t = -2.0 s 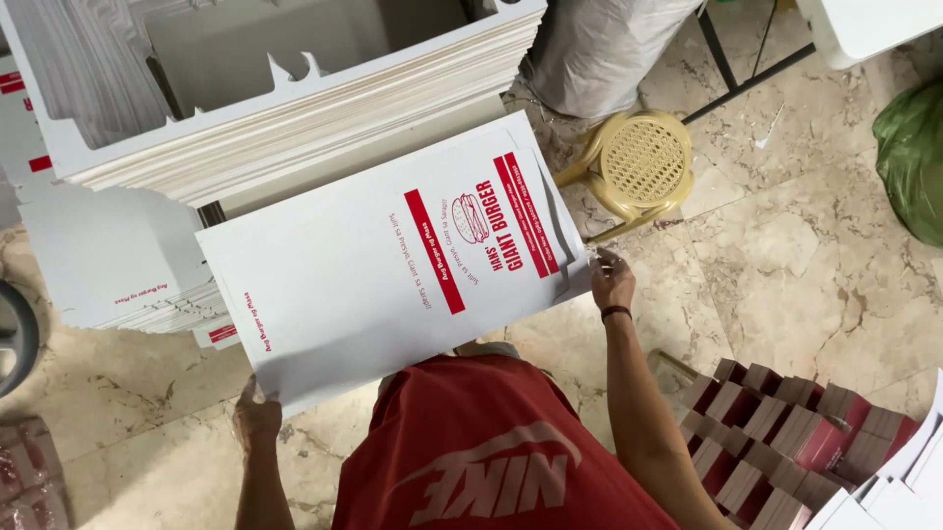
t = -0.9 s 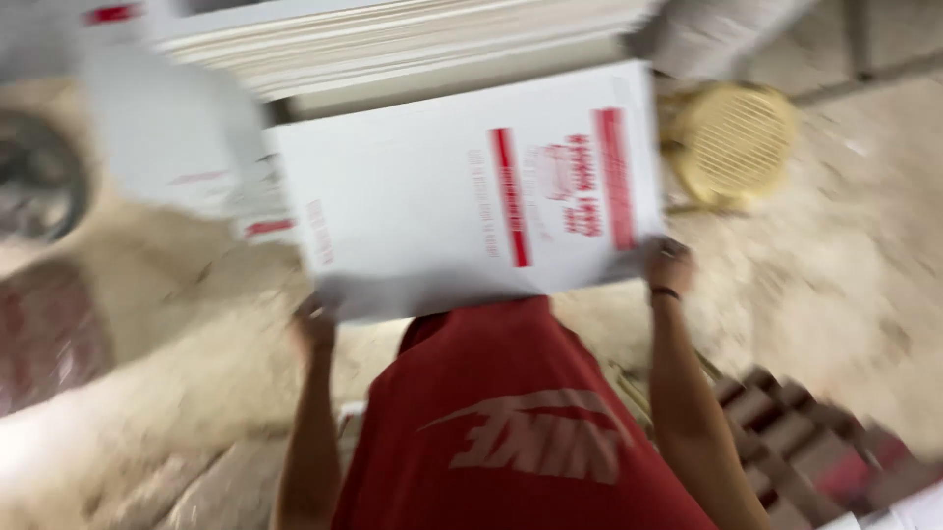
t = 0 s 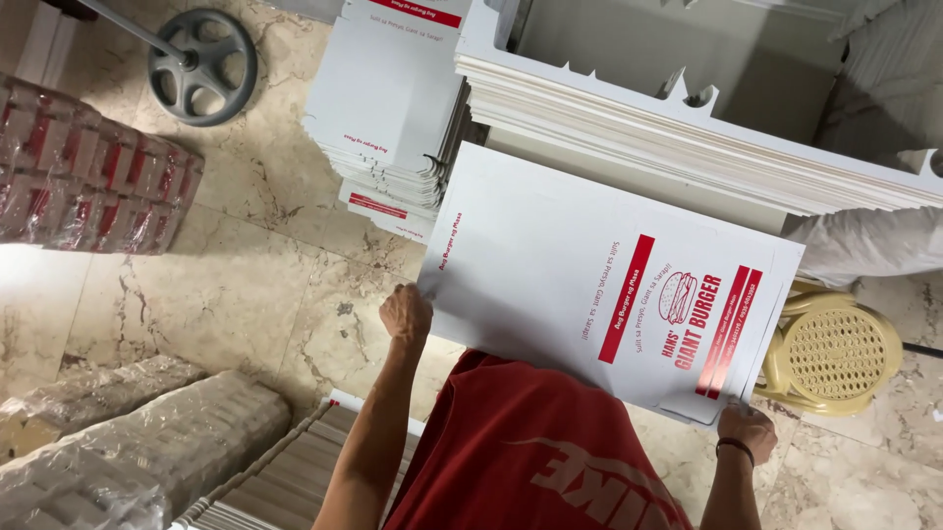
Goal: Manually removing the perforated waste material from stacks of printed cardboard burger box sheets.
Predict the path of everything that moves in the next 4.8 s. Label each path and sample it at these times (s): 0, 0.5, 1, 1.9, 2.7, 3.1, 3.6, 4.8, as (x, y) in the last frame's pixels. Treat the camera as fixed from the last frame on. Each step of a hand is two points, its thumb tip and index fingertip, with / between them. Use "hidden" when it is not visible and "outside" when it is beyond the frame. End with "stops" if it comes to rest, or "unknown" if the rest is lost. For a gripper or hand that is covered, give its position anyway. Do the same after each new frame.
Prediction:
batch of printed burger box sheets: (607, 283) (603, 282) (573, 279) (589, 296) (573, 307) (578, 300) (600, 300) (581, 292)
left hand: (433, 293)/(421, 307) (418, 291)/(417, 300) (436, 325)/(428, 293) (490, 335)/(494, 325) (415, 338)/(398, 307) (689, 407)/(688, 341) (687, 399)/(702, 337) (688, 340)/(741, 309)
right hand: (735, 398)/(745, 411) (739, 400)/(760, 420) (752, 395)/(754, 405) (757, 448)/(709, 428) (705, 444)/(695, 429) (707, 437)/(703, 437) (738, 440)/(704, 470) (757, 307)/(769, 339)

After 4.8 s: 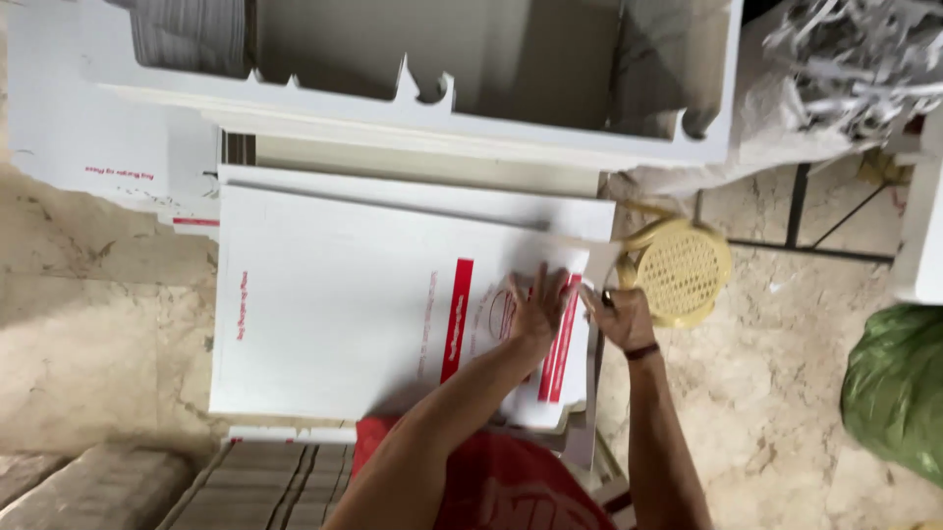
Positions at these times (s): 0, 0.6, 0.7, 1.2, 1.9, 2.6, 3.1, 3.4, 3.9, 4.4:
batch of printed burger box sheets: (405, 312) (405, 318) (403, 315) (406, 323) (396, 327) (419, 320) (413, 320) (416, 330) (414, 341) (422, 336)
left hand: (521, 336)/(565, 291) (515, 329)/(558, 293) (517, 328)/(560, 292) (529, 316)/(548, 294) (404, 312)/(426, 262) (458, 424)/(485, 398) (418, 381)/(465, 384) (421, 397)/(473, 377) (429, 390)/(481, 375) (418, 394)/(467, 378)
right hand: (579, 286)/(594, 316) (573, 258)/(587, 249) (572, 265)/(583, 255) (628, 297)/(652, 276) (461, 414)/(457, 409) (445, 405)/(440, 412) (439, 401)/(445, 403) (448, 408)/(433, 408) (437, 403)/(429, 437) (438, 410)/(417, 438)

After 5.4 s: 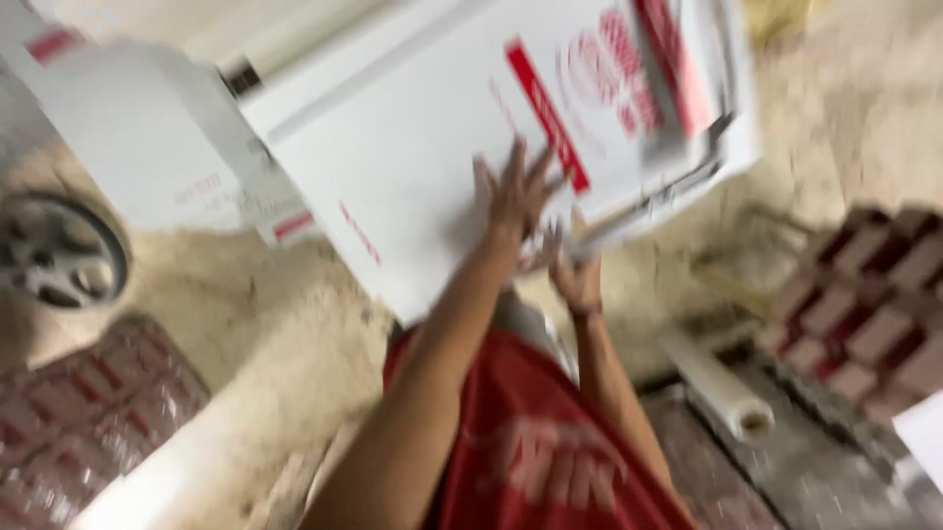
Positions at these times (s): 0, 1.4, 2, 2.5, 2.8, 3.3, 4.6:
batch of printed burger box sheets: (494, 135) (502, 164) (509, 161) (528, 168) (518, 180) stops
thin white cardboard waste strip: hidden (584, 245) (612, 250) (629, 241) (646, 258) (707, 239) hidden
left hand: (545, 216)/(575, 196) (408, 328)/(429, 272) (624, 238)/(633, 226) (598, 270)/(624, 239) (615, 305)/(637, 287) (619, 296)/(637, 278) (364, 360)/(358, 348)
right hand: (554, 262)/(554, 258) (612, 251)/(614, 252) (608, 255)/(606, 245) (632, 242)/(622, 229) (682, 221)/(677, 215) (737, 207)/(729, 176) (609, 278)/(577, 272)

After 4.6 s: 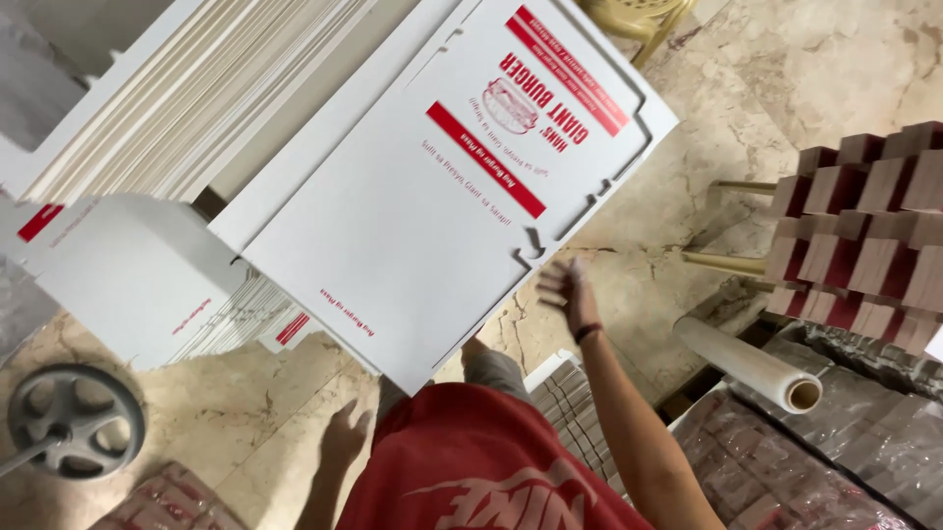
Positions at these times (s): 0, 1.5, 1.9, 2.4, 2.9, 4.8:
batch of printed burger box sheets: (449, 199) (388, 229) (408, 222) (385, 228) (434, 213) (568, 294)
left hand: (372, 411)/(365, 402) (376, 346)/(403, 305) (357, 339)/(375, 264) (354, 336)/(375, 263) (315, 247)/(287, 210) (201, 341)/(232, 299)
right hand: (577, 258)/(549, 263) (393, 383)/(399, 408) (392, 371)/(381, 399) (343, 397)/(353, 428) (433, 344)/(433, 341) (891, 227)/(881, 199)

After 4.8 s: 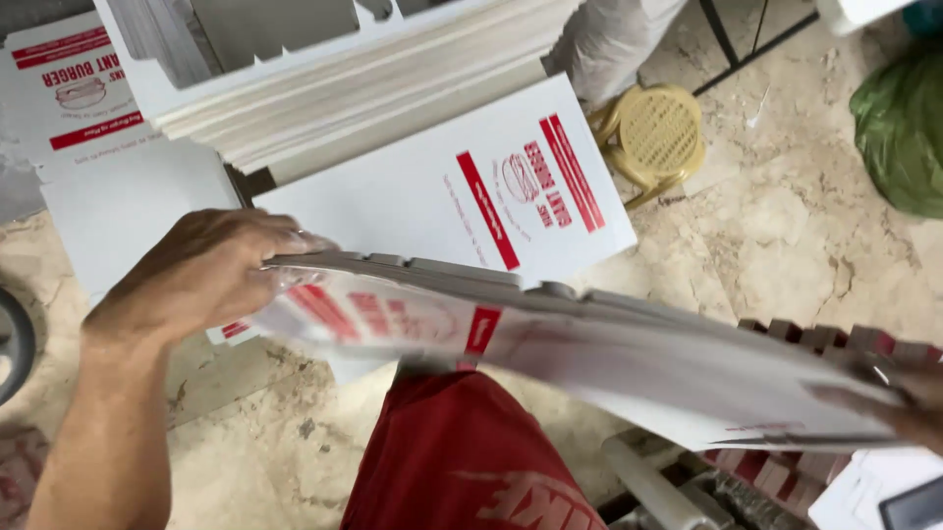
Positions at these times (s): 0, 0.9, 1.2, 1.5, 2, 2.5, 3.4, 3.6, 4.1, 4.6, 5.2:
batch of printed burger box sheets: (575, 346) (466, 239) (466, 235) (467, 236) (458, 239) (447, 254) (454, 239) (456, 238) (462, 236) stops
left hand: (276, 284)/(307, 261) (320, 203)/(318, 198) (314, 194)/(311, 181) (300, 181)/(312, 179) (363, 197)/(357, 157) (584, 283)/(585, 243) (603, 255)/(606, 216) (602, 256)/(604, 215) (594, 277)/(605, 224) (581, 272)/(600, 226) (587, 247)/(594, 214)
right hand: (798, 379)/(794, 358) (573, 140)/(577, 134) (564, 130)/(577, 128) (563, 137)/(578, 136) (561, 140)/(572, 119) (611, 261)/(620, 279) (614, 261)/(635, 269) (611, 260)/(630, 280) (619, 267)/(604, 273) (622, 265)/(614, 291) (625, 257)/(617, 264)

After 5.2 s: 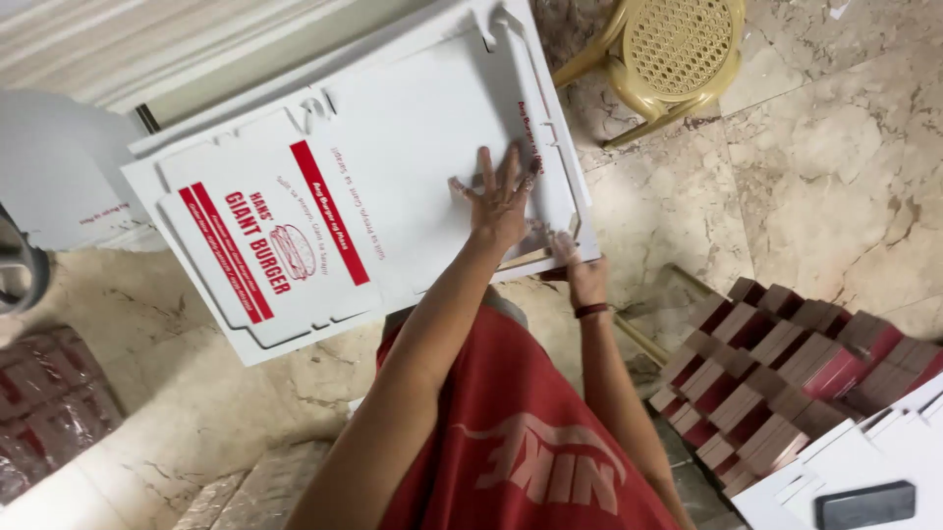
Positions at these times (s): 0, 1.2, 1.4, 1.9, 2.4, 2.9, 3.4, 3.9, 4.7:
batch of printed burger box sheets: (365, 199) (371, 195) (361, 194) (357, 192) (357, 192) (361, 189) (397, 200) (367, 206) (369, 207)
left hand: (519, 216)/(533, 173) (377, 286)/(393, 222) (376, 282)/(390, 218) (367, 295)/(414, 277) (371, 278)/(416, 275) (364, 276)/(406, 267) (344, 270)/(358, 234) (246, 307)/(242, 313) (234, 321)/(225, 323)
right hand: (552, 237)/(546, 243) (417, 281)/(413, 296) (407, 277)/(397, 317) (399, 284)/(394, 304) (374, 286)/(391, 301) (389, 283)/(398, 282) (413, 294)/(421, 285) (603, 213)/(618, 206) (562, 164)/(585, 155)

